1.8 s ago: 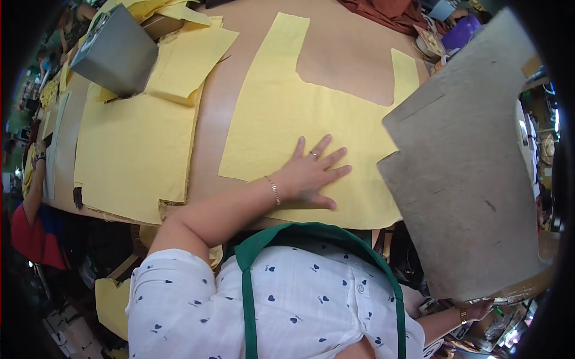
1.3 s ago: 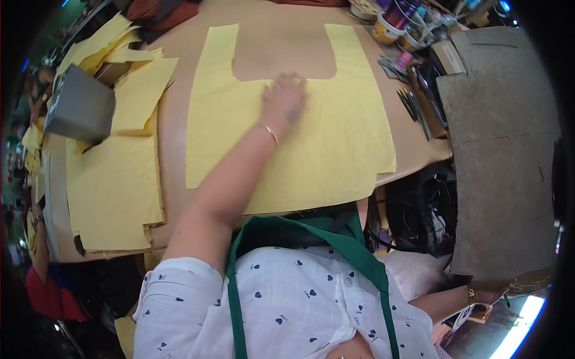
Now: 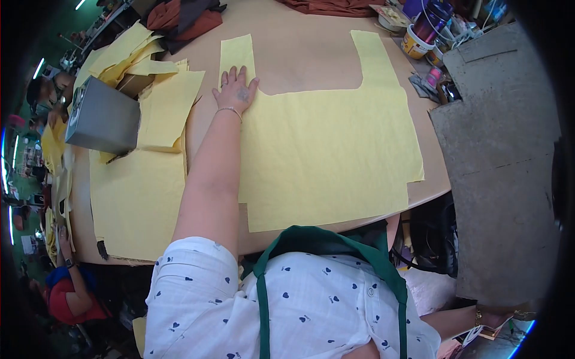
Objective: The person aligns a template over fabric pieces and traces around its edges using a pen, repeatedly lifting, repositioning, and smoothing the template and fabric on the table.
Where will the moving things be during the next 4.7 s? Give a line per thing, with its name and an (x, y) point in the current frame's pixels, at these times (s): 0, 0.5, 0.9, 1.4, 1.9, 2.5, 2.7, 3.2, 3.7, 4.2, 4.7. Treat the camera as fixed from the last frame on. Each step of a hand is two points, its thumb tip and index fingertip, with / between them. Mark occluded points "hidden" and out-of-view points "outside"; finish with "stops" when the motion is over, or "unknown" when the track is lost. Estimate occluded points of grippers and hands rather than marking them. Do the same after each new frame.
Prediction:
gray U-shaped cardboard template: (503, 175) (379, 148) (317, 158) (316, 149) (314, 149) stops
yellow U-shaped fabric piece: (323, 153) (310, 92) stops
green pen: hidden hidden (445, 132) (425, 125) (422, 125) stops
left hand: (257, 81)/(241, 69) (245, 127)/(273, 113) (234, 183)/(231, 170) (238, 166)/(232, 157) (235, 169)/(228, 161) (236, 170)/(220, 159) (235, 169)/(218, 159) (232, 168)/(215, 158) stops
right hand: (508, 302)/(514, 293) (503, 224)/(504, 209) (428, 140)/(429, 125) (413, 132)/(413, 125) (411, 130)/(411, 126) (409, 130)/(411, 127) (408, 128)/(411, 125) (407, 130)/(410, 126) (406, 132)/(413, 132) stops

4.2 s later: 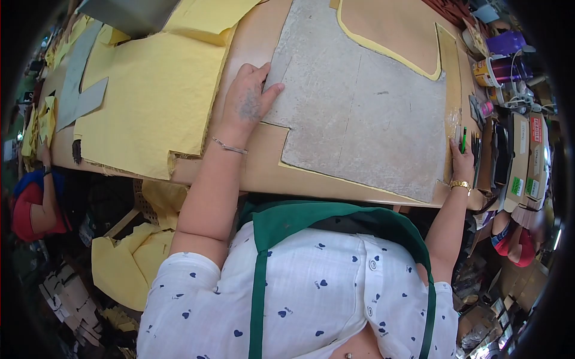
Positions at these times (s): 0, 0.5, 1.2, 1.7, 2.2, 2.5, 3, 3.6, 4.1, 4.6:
gray U-shaped cardboard template: (370, 109) (371, 109) (371, 110) (370, 109) (370, 106) (373, 106) (379, 110) (388, 116) (395, 126) (391, 122)
left hand: (279, 87)/(267, 65) (280, 90)/(269, 65) (278, 90)/(269, 64) (278, 89)/(268, 65) (277, 89)/(269, 64) (276, 89)/(269, 65) (275, 91)/(267, 66) (277, 89)/(284, 66) (308, 105)/(308, 78) (306, 108)/(309, 82)
right hand: (452, 138)/(454, 143) (452, 141)/(456, 143) (455, 143)/(459, 140) (453, 141)/(456, 146) (450, 140)/(457, 139) (450, 138)/(456, 140) (452, 140)/(458, 140) (451, 148)/(457, 140) (454, 155)/(455, 154) (453, 154)/(458, 148)

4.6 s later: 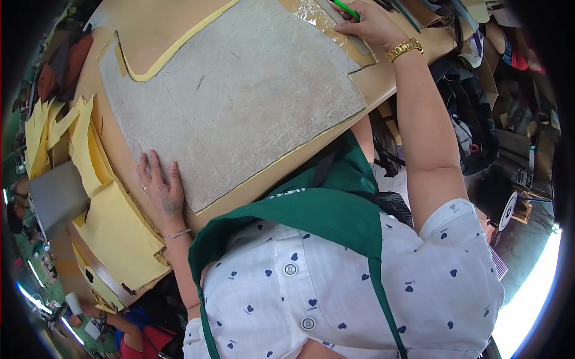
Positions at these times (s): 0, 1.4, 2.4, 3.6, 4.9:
gray U-shaped cardboard template: (225, 97) (206, 103) (185, 61) (186, 64) (162, 100)
yellow U-shaped fabric piece: (180, 43) (180, 43) (213, 51) (185, 46) (97, 82)
green pen: (346, 10) outside (140, 131) (140, 131) (96, 31)
left hand: (172, 165)/(153, 151) (169, 170)/(146, 160) (108, 35)/(107, 35) (112, 32)/(111, 34) (109, 55)/(104, 51)
right hand: (337, 29)/(342, 15) (310, 2)/outside (149, 116)/(140, 111) (149, 117)/(139, 113) (87, 36)/(100, 43)

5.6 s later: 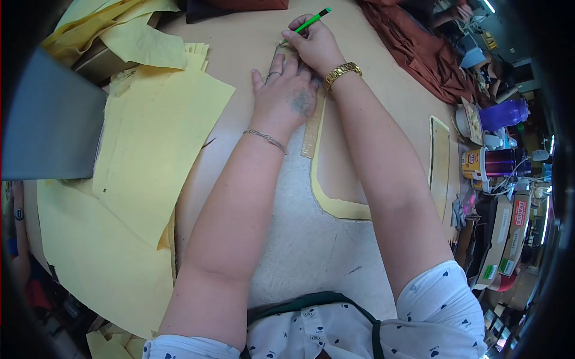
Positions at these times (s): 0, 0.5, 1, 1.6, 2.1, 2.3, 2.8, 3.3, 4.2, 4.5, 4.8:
green pen: (310, 22) (335, 28) (365, 42) (338, 118) (343, 105) (341, 200) (371, 73) (340, 151) (439, 214) (448, 217) (418, 163)
right hand: (284, 34)/(292, 30) (310, 39)/(316, 39) (341, 54)/(348, 55) (323, 116)/(331, 114) (324, 112)/(331, 108) (318, 198)/(325, 192) (349, 63)/(351, 66) (319, 161)/(326, 159) (423, 218)/(426, 215) (438, 213)/(439, 210) (398, 164)/(398, 160)

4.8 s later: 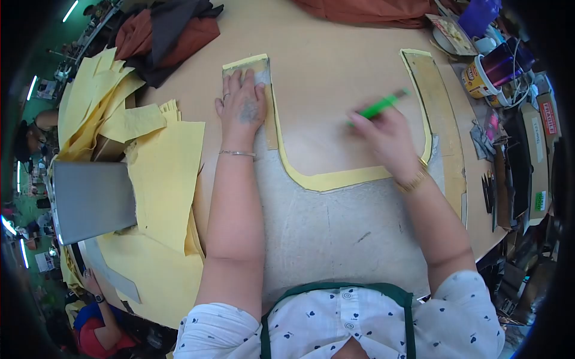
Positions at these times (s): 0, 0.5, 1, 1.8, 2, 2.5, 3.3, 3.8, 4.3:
gray U-shaped cardboard template: (346, 238) (346, 238) (346, 238) (346, 230) (353, 233) (358, 233) (353, 224) stops
green pen: (377, 108) (287, 50) (312, 183) (465, 125) (464, 122) (460, 120) (466, 112) (334, 160) (445, 129)
left hand: (260, 86)/(248, 72) (258, 87)/(247, 72) (258, 87)/(247, 73) (260, 86)/(249, 69) (316, 88)/(313, 74) (422, 119)/(417, 98) (447, 208)/(453, 186) (447, 213)/(452, 186) (449, 212)/(456, 188)
right hand: (353, 119)/(354, 115) (269, 63)/(274, 60) (299, 191)/(302, 184) (467, 137)/(466, 136) (464, 138)/(461, 137) (461, 137)/(456, 134) (454, 121)/(450, 124) (315, 182)/(317, 179) (433, 147)/(433, 144)

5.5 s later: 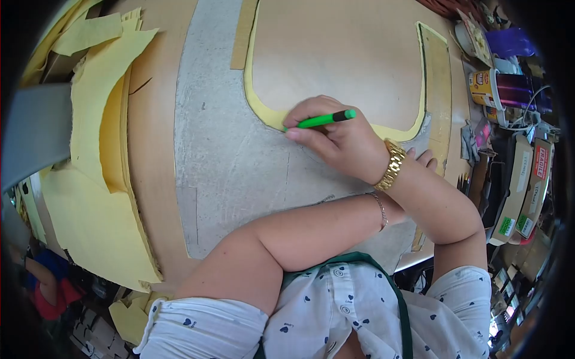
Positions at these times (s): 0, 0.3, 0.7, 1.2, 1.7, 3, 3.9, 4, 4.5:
green pen: (319, 120) (439, 121) (438, 29) (454, 29) (459, 31) (475, 82) (474, 130) (473, 98) (458, 183)
left hand: (426, 195)/(435, 168) (422, 202)/(436, 174) (424, 205)/(438, 178) (444, 130)/(445, 121) (439, 77)/(438, 49) unknown
right hand: (293, 134)/(295, 129) (421, 133)/(420, 128) (427, 36)/(426, 36) (443, 20)/(443, 24) (445, 27)/(449, 32) (465, 80)/(466, 82) (466, 132)/(468, 130) (466, 100)/(467, 99) (456, 171)/(459, 171)

